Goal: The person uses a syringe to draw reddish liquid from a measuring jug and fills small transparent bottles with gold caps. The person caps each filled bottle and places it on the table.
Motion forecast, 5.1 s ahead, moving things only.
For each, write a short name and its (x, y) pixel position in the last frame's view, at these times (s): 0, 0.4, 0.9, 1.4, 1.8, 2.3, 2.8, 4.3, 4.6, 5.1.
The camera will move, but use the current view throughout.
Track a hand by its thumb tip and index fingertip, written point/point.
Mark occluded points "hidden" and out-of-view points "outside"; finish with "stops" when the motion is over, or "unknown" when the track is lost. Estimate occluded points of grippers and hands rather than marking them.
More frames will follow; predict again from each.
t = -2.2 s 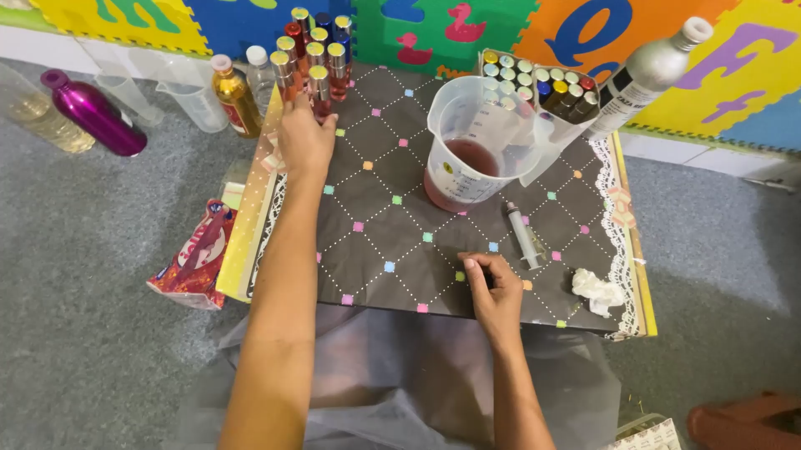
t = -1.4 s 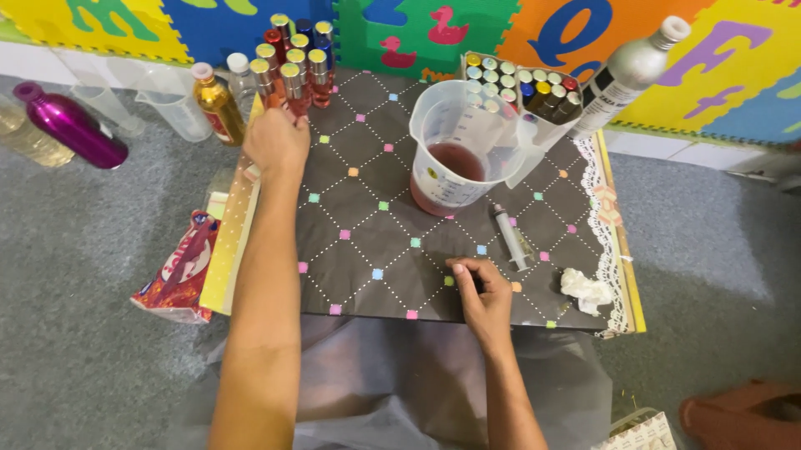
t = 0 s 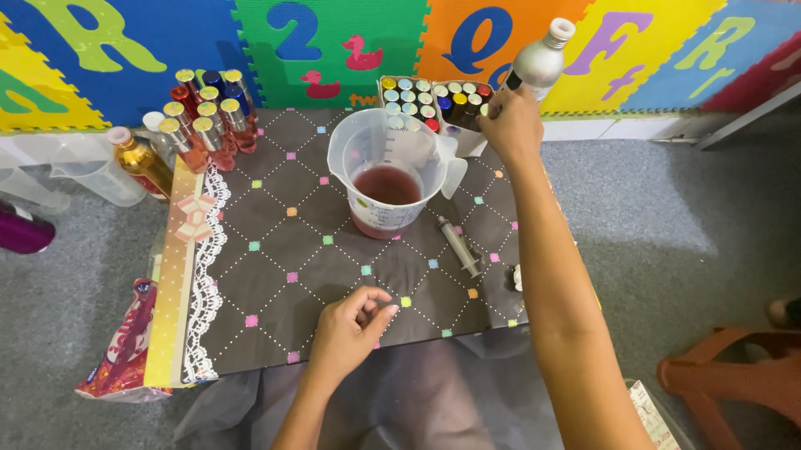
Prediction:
small clear glass bottle: hidden (550, 101) (395, 286) (387, 284) (381, 286) (382, 281) stops
gold spray cap with tube: hidden (576, 81) (415, 263) (403, 263) (394, 263) (394, 259) (395, 260) (461, 256) (436, 266) (428, 265)
left hand: (392, 309)/(387, 306) (394, 310)/(388, 304) (409, 293)/(401, 261) (398, 283)/(391, 265) stops
right hand: (487, 120)/(491, 118) (566, 82)/(579, 71) (412, 267)/(417, 243) (379, 277)/(402, 258) (384, 281)/(386, 272) (390, 275)/(403, 249) (402, 273)/(404, 255) (446, 264)/(471, 237) (437, 266)/(431, 259) (483, 265)/(476, 250)

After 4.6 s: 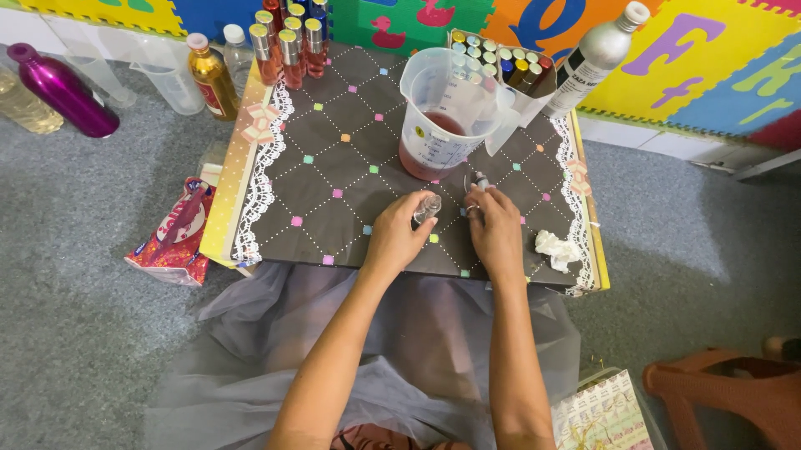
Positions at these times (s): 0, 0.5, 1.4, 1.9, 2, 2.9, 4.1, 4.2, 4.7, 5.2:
clear plastic syringe: (482, 184) (482, 184) (523, 207) (538, 197) (547, 178) (450, 106) (447, 87) (458, 74) (501, 137) (472, 181)
right hand: (472, 210)/(470, 201) (516, 214)/(513, 198) (533, 221)/(537, 212) (580, 214)/(571, 200) (597, 198)/(585, 182) (450, 89)/(443, 83) (441, 63)/(445, 70) (468, 45)/(469, 47) (535, 124)/(522, 117) (509, 164)/(478, 163)

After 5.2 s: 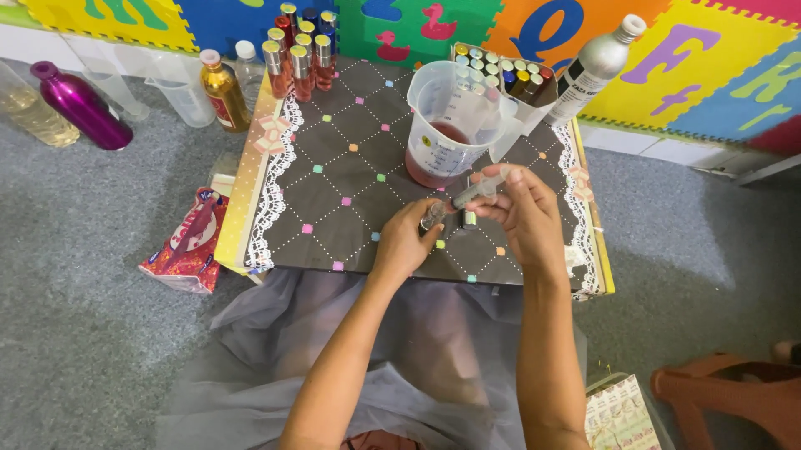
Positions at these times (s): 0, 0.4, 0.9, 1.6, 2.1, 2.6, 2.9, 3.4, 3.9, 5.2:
clear plastic syringe: (481, 189) (478, 182) (471, 178) (465, 180) (466, 180) (466, 181) (465, 181) (463, 182) (462, 184) (449, 111)
right hand: (516, 172)/(486, 172) (510, 162)/(483, 164) (497, 155)/(473, 160) (486, 154)/(465, 163) (487, 155)/(467, 162) (486, 157)/(466, 163) (485, 158)/(466, 164) (480, 160)/(465, 164) (479, 164)/(466, 164) (450, 91)/(448, 92)

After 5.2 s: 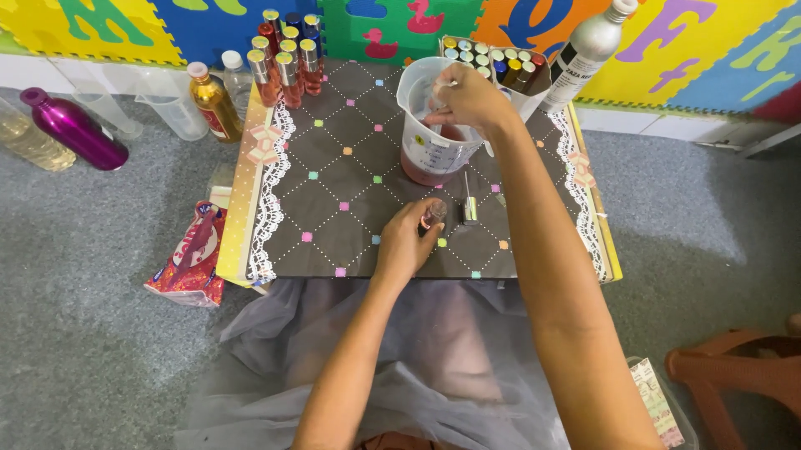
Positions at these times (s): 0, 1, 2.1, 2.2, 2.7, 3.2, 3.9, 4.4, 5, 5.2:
clear plastic syringe: (439, 108) (464, 78) (464, 177) (463, 177) (462, 178) (459, 178) (457, 180) (456, 183) (469, 83) (442, 110)
right hand: (438, 87)/(436, 88) (480, 52)/(479, 54) (482, 151)/(461, 162) (480, 149)/(461, 162) (475, 152)/(457, 162) (470, 152)/(454, 162) (467, 155)/(454, 163) (465, 159)/(455, 166) (484, 46)/(483, 51) (448, 101)/(439, 87)

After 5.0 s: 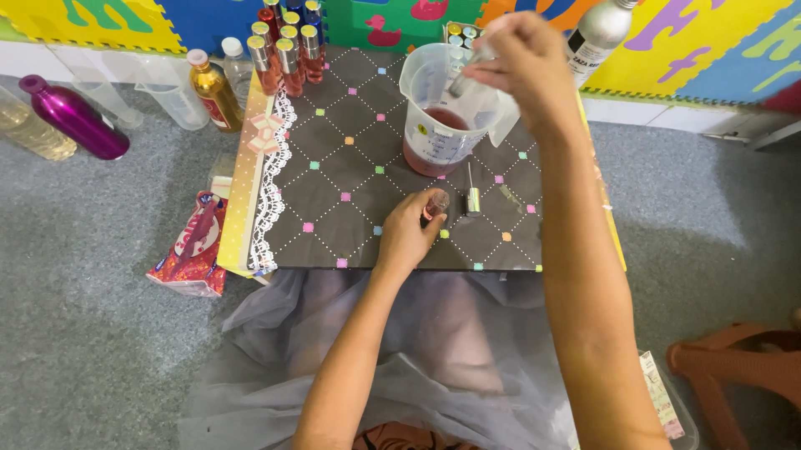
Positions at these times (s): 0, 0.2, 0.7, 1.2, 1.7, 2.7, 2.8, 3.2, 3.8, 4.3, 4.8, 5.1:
clear plastic syringe: (474, 69) (446, 98) (440, 93) (437, 81) (498, 92) (467, 166) (468, 166) (465, 167) (462, 170) (459, 173) (464, 173) (507, 84)
right hand: (490, 30)/(489, 35) (452, 89)/(443, 74) (443, 78)/(436, 74) (433, 55)/(437, 61) (536, 49)/(514, 60) (483, 138)/(465, 149) (481, 138)/(463, 151) (479, 140)/(462, 151) (477, 142)/(460, 153) (471, 146)/(460, 152) (475, 145)/(465, 152) (549, 47)/(540, 61)

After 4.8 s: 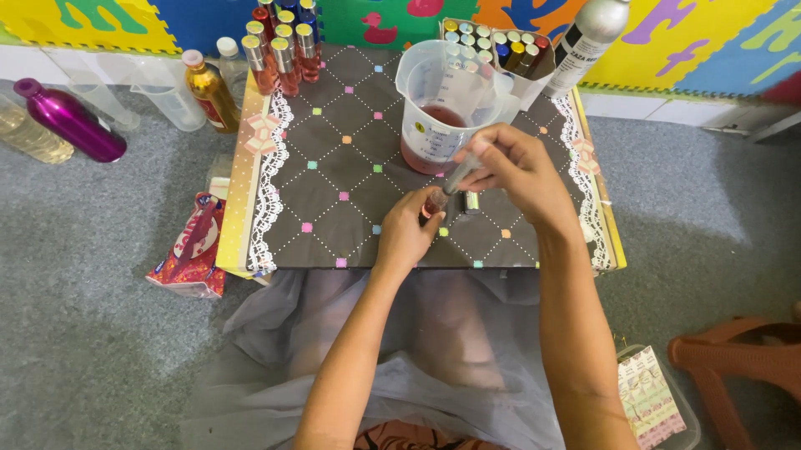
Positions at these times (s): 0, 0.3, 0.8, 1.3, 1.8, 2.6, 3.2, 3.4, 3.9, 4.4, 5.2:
clear plastic syringe: (462, 170) (504, 79) (436, 95) (434, 90) (457, 64) (464, 161) (461, 163) (459, 163) (456, 166) (454, 170) (465, 69)
right hand: (472, 142)/(463, 149) (546, 41)/(536, 55) (438, 80)/(430, 80) (440, 64)/(437, 63) (470, 29)/(469, 28) (483, 131)/(458, 140) (475, 136)/(456, 145) (474, 137)/(455, 147) (469, 139)/(453, 148) (463, 144)/(452, 149) (470, 50)/(466, 49)

